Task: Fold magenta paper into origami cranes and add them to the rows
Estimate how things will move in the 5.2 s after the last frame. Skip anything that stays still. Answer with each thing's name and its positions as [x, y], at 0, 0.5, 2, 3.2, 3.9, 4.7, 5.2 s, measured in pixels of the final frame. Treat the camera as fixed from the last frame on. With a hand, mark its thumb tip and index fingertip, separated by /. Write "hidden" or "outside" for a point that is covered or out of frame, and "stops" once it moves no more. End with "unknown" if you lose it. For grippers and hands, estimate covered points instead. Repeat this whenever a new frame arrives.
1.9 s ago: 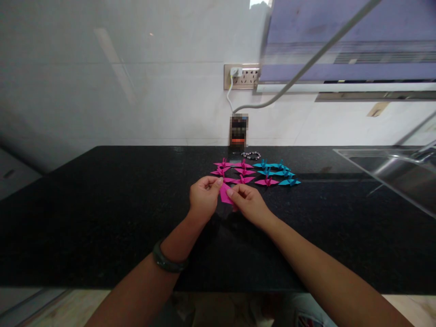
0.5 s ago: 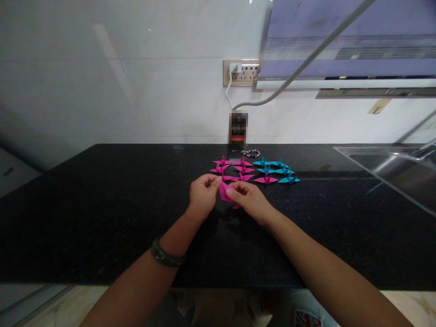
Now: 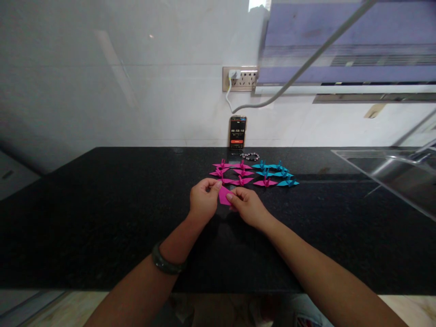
folded magenta paper: [225, 195] [232, 196] [225, 193] [225, 195] [231, 183] [232, 185] [234, 190]
left hand: [222, 183]/[222, 186] [228, 187]/[227, 190] [221, 183]/[222, 185] [225, 184]/[224, 185] [230, 189]/[228, 178] [231, 189]/[232, 188] [232, 189]/[236, 187]
right hand: [227, 195]/[231, 204] [221, 201]/[224, 202] [223, 199]/[223, 199] [230, 201]/[225, 185] [235, 190]/[235, 180] [241, 184]/[239, 188] [242, 187]/[236, 186]

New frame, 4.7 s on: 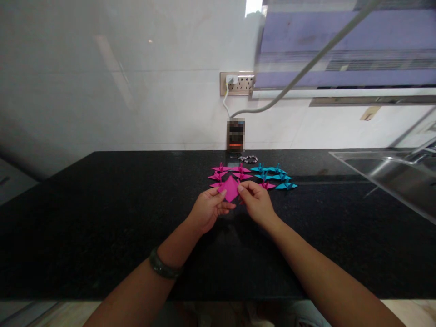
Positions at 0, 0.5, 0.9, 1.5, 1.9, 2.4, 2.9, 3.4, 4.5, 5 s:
folded magenta paper: [230, 189] [232, 194] [230, 193] [229, 189] [232, 192] [230, 195] [232, 198] [233, 202] [231, 198] [231, 199]
left hand: [229, 193]/[231, 192] [230, 193]/[234, 191] [227, 191]/[226, 186] [225, 188]/[222, 185] [234, 197]/[232, 196] [228, 193]/[228, 190] [231, 196]/[229, 190] [231, 197]/[229, 195] stops
right hand: [239, 188]/[237, 192] [240, 191]/[234, 190] [231, 200]/[228, 187] [230, 198]/[233, 184] [235, 190]/[233, 185] [233, 194]/[235, 194] [233, 195]/[234, 191] [234, 196]/[235, 193] stops

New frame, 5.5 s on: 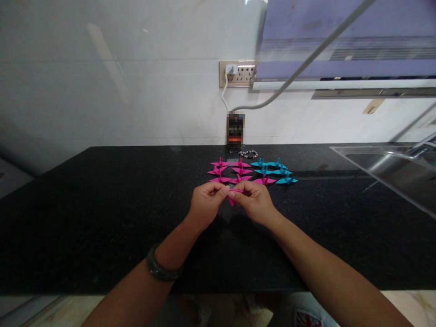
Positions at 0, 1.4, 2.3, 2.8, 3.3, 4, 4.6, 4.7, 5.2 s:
left hand: [229, 190]/[229, 192] [230, 189]/[229, 199] [223, 181]/[232, 188] [229, 190]/[227, 183] [232, 192]/[229, 183] [231, 192]/[230, 187] [232, 190]/[232, 191] [232, 191]/[231, 190] [232, 192]/[231, 186]
right hand: [230, 193]/[233, 197] [235, 187]/[233, 185] [236, 184]/[237, 187] [232, 191]/[233, 186] [234, 190]/[234, 186] [234, 191]/[233, 187] [236, 191]/[233, 190] [237, 190]/[233, 187] [234, 190]/[233, 190]

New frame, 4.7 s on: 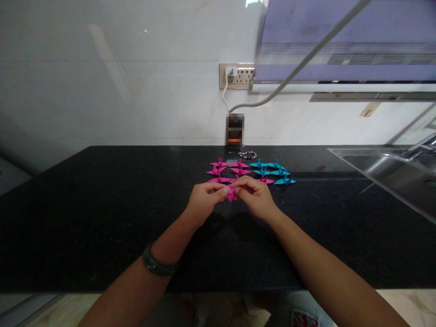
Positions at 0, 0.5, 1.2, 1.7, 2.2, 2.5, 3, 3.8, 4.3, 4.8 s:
folded magenta paper: [231, 194] [230, 191] [230, 195] [228, 196] [228, 198] [228, 197] [226, 190] [229, 190] [229, 187] [231, 185]
left hand: [231, 190]/[230, 189] [231, 192]/[230, 186] [229, 191]/[228, 190] [230, 189]/[226, 190] [229, 192]/[228, 194] [229, 191]/[227, 193] [231, 193]/[229, 199] [233, 196]/[232, 200] [231, 191]/[231, 196] [230, 192]/[231, 193]
right hand: [236, 189]/[231, 186] [233, 189]/[232, 190] [234, 190]/[233, 192] [233, 191]/[232, 194] [230, 195]/[231, 197] [231, 192]/[229, 197] [231, 189]/[229, 192] [231, 188]/[233, 193] [234, 184]/[237, 192] [231, 190]/[229, 175]

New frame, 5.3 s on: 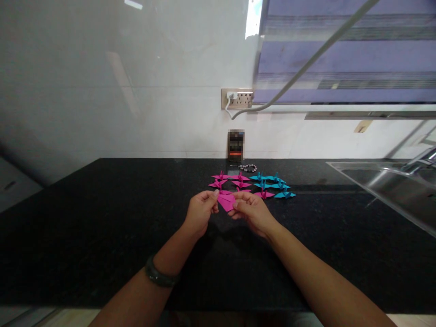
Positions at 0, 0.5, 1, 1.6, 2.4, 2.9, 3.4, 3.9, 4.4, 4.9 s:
folded magenta paper: [226, 202] [224, 206] [229, 197] [230, 197] [230, 195] [228, 200] [229, 201] [233, 205] stops
left hand: [219, 192]/[219, 201] [223, 195]/[224, 204] [231, 208]/[229, 192] [230, 205]/[231, 197] [230, 203]/[226, 191] [226, 197]/[229, 198] [225, 197]/[228, 199] [230, 201]/[231, 202] [233, 208]/[234, 207] [233, 208]/[233, 207]
right hand: [232, 204]/[230, 198] [230, 209]/[228, 200] [235, 201]/[234, 196] [235, 201]/[235, 197] [235, 198]/[237, 204] [235, 199]/[233, 197] [236, 199]/[231, 201] [236, 204]/[230, 197] [234, 205]/[233, 192] [231, 206]/[231, 195]

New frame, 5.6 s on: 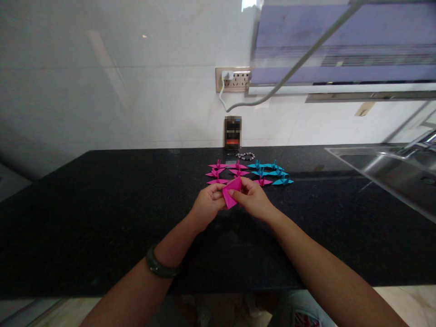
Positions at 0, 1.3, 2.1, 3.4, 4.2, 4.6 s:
left hand: [234, 198]/[232, 188] [224, 188]/[229, 180] [223, 187]/[231, 188] [232, 194]/[235, 191] [231, 195]/[227, 178] [227, 192]/[230, 188]
right hand: [229, 192]/[231, 189] [227, 201]/[226, 177] [231, 189]/[232, 193] [236, 185]/[229, 184] [234, 183]/[234, 187] [230, 190]/[228, 183]

